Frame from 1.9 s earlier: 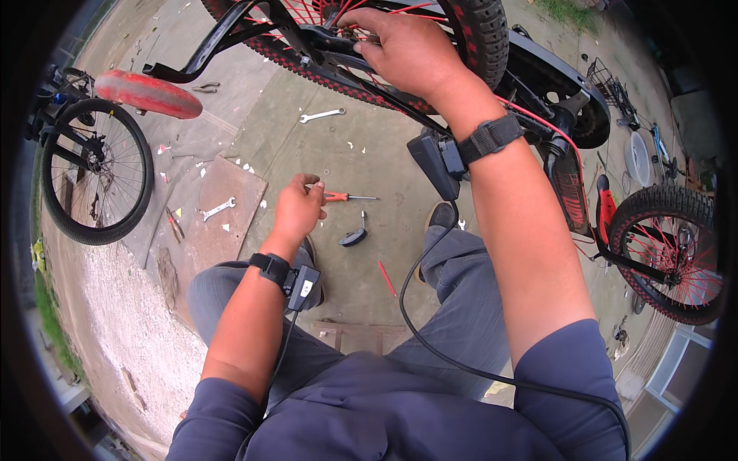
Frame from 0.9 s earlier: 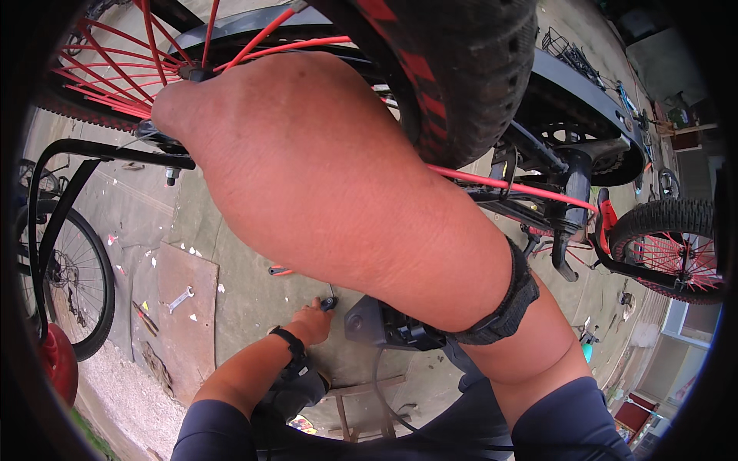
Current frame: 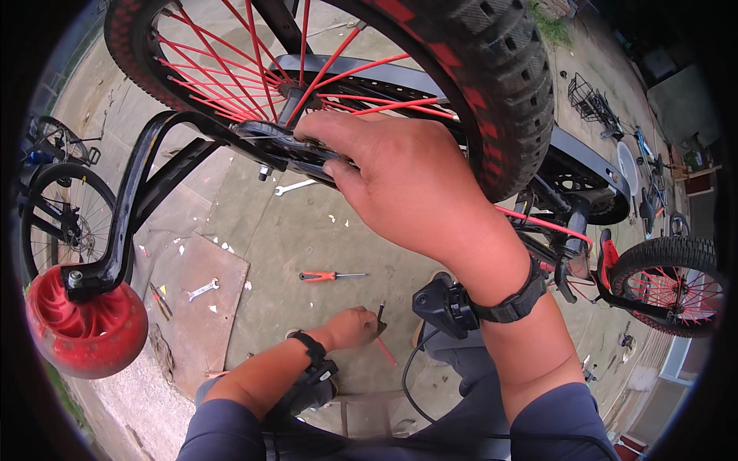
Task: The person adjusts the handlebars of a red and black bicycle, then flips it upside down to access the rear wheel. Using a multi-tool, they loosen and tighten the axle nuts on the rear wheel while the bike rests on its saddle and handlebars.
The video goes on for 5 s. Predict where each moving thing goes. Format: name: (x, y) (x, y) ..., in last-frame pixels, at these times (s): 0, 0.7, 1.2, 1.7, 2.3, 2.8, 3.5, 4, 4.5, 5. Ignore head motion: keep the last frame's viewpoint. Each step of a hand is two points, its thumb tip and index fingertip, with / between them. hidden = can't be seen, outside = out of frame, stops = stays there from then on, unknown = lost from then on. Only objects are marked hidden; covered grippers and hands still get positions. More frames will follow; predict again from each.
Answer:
black folding multi-tool: (377, 327) (288, 286) (305, 243) (327, 239) (294, 229) (320, 248) (297, 237) (322, 243) (294, 235) (308, 246)
left hand: (364, 332)/(373, 327) (243, 247)/(290, 234) (257, 202)/(305, 193) (271, 197)/(333, 189) (316, 223)/(279, 188) (273, 199)/(315, 192) (252, 189)/(311, 184) (285, 186)/(321, 187) (321, 218)/(289, 198) (261, 189)/(319, 191)

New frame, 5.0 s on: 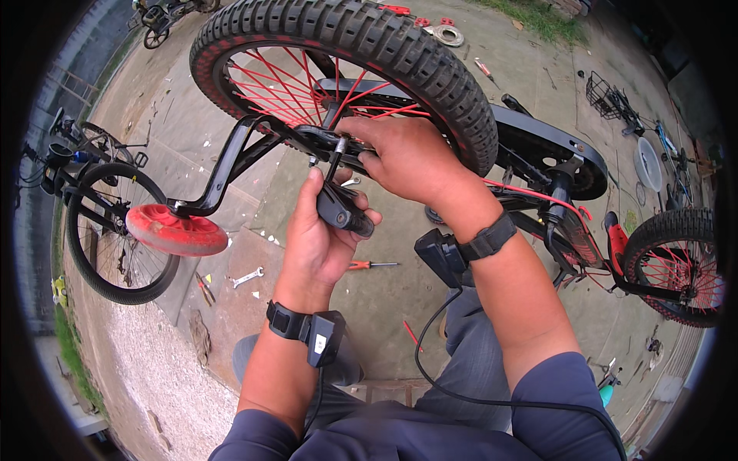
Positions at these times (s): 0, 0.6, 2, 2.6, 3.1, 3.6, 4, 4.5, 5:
black folding multi-tool: (341, 210) (345, 207) (337, 194) (352, 214) (345, 202) (338, 203) (350, 208) (333, 212) (323, 288)
left hand: (309, 171)/(350, 174) (318, 166)/(347, 170) (357, 186)/(334, 170) (341, 178)/(347, 178) (319, 166)/(346, 169) (314, 163)/(346, 168) (325, 164)/(349, 172) (313, 169)/(343, 176) (311, 255)/(330, 259)
right hand: (368, 153)/(345, 128) (369, 152)/(346, 129) (368, 154)/(349, 128) (368, 154)/(347, 129) (370, 153)/(347, 128) (368, 152)/(347, 129) (369, 153)/(346, 128) (368, 154)/(346, 126) (391, 159)/(380, 126)

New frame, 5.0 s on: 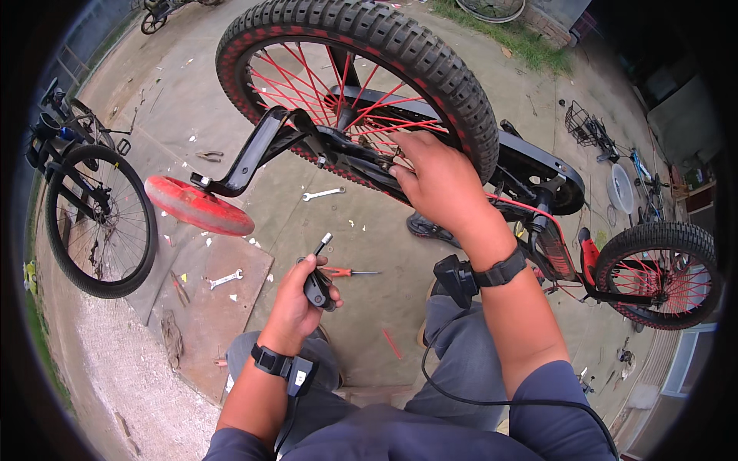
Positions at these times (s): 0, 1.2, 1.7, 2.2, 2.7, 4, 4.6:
bicycle rear wheel with red spokes: (347, 113) (347, 113) (347, 113) (347, 113) (329, 111) stops
left hand: (309, 255)/(325, 260) (312, 261)/(326, 266) (310, 263)/(323, 267) (301, 258)/(308, 267) stops
right hand: (398, 167)/(391, 136) (375, 135)/(381, 134) (370, 136)/(378, 134) (367, 132)/(380, 135) (415, 74)/(441, 24) (374, 51)/outside (412, 67)/(438, 17)

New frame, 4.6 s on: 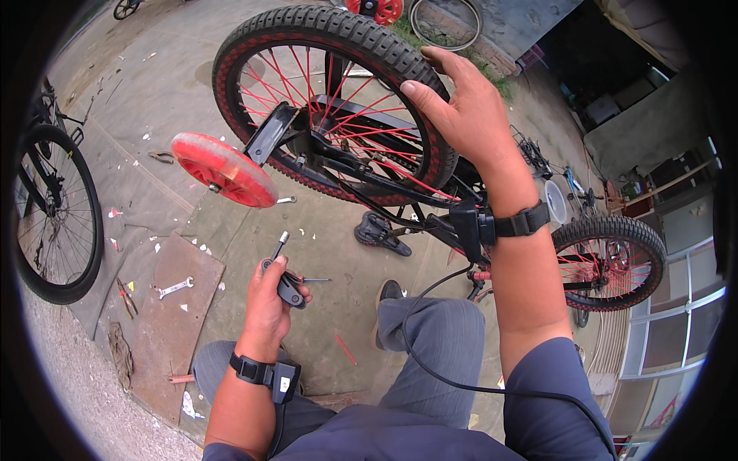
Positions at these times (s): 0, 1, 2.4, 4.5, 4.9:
black folding multi-tool: (289, 288) (290, 308) (280, 291) (291, 297) (298, 284)
left hand: (279, 256)/(282, 266) (279, 277)/(282, 285) (269, 259)/(273, 268) (280, 263)/(290, 270) (277, 245)/(307, 251)
right hand: (408, 87)/(430, 51) (375, 164)/(381, 144) (396, 165)/(396, 162) (371, 177)/(365, 164) (370, 184)/(365, 173)

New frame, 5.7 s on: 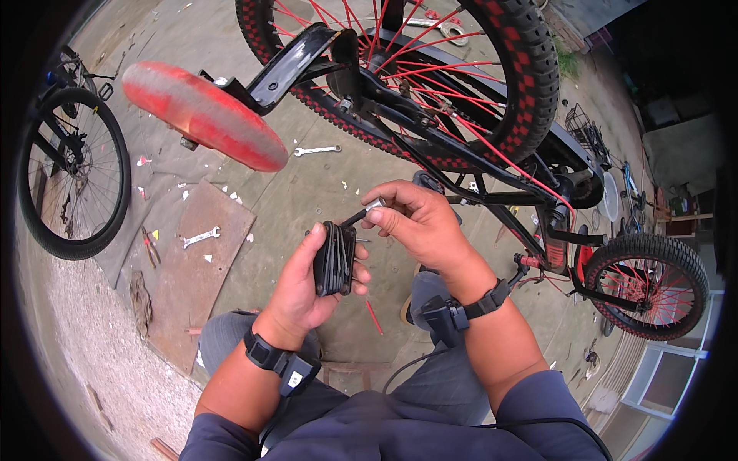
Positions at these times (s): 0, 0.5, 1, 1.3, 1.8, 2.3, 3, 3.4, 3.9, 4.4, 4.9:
black folding multi-tool: (334, 258) (334, 262) (336, 263) (331, 256) (337, 261) (347, 271) (364, 236) (364, 236) (357, 230) (338, 232) (355, 223)
left hand: (314, 224)/(352, 233) (312, 225)/(350, 235) (311, 224)/(356, 235) (303, 217)/(348, 229) (307, 221)/(357, 238) (317, 228)/(373, 243) (352, 254)/(362, 233) (352, 258)/(359, 232) (351, 237)/(357, 226) (349, 233)/(349, 220) (343, 232)/(345, 213)
right hand: (370, 214)/(362, 200) (365, 222)/(360, 208) (363, 229)/(358, 209) (345, 283)/(370, 166) (343, 273)/(359, 182) (366, 201)/(350, 194) (377, 194)/(361, 197) (381, 193)/(364, 200) (367, 205)/(358, 206) (353, 223)/(351, 207) (377, 200)/(371, 189)

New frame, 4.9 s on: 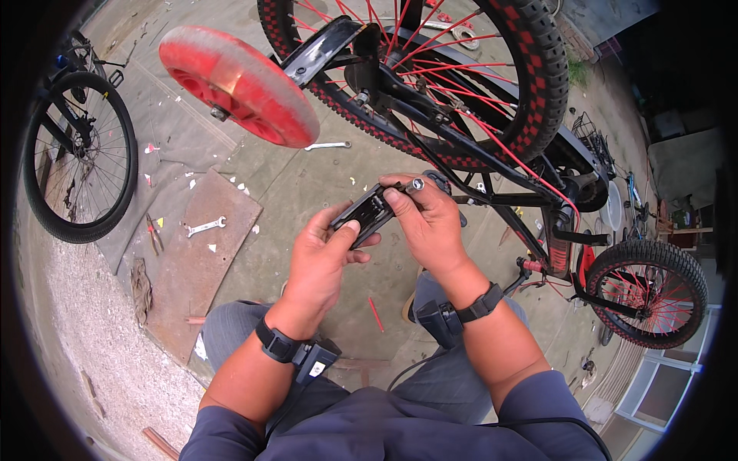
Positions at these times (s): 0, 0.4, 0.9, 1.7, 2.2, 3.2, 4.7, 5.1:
black folding multi-tool: (366, 214) (388, 211) (362, 213) (365, 213) (344, 209) (349, 223) (358, 231) (365, 225)
left hand: (354, 223)/(355, 205) (372, 242)/(367, 209) (353, 218)/(358, 220) (346, 213)/(340, 197) (327, 209)/(325, 202) (324, 205)/(334, 210) (357, 237)/(349, 221) (364, 244)/(344, 202)
right hand: (389, 193)/(383, 182) (400, 176)/(388, 188) (391, 179)/(362, 211) (389, 180)/(362, 206) (353, 236)/(359, 189) (372, 241)/(362, 214) (362, 252)/(354, 219) (365, 233)/(352, 230)

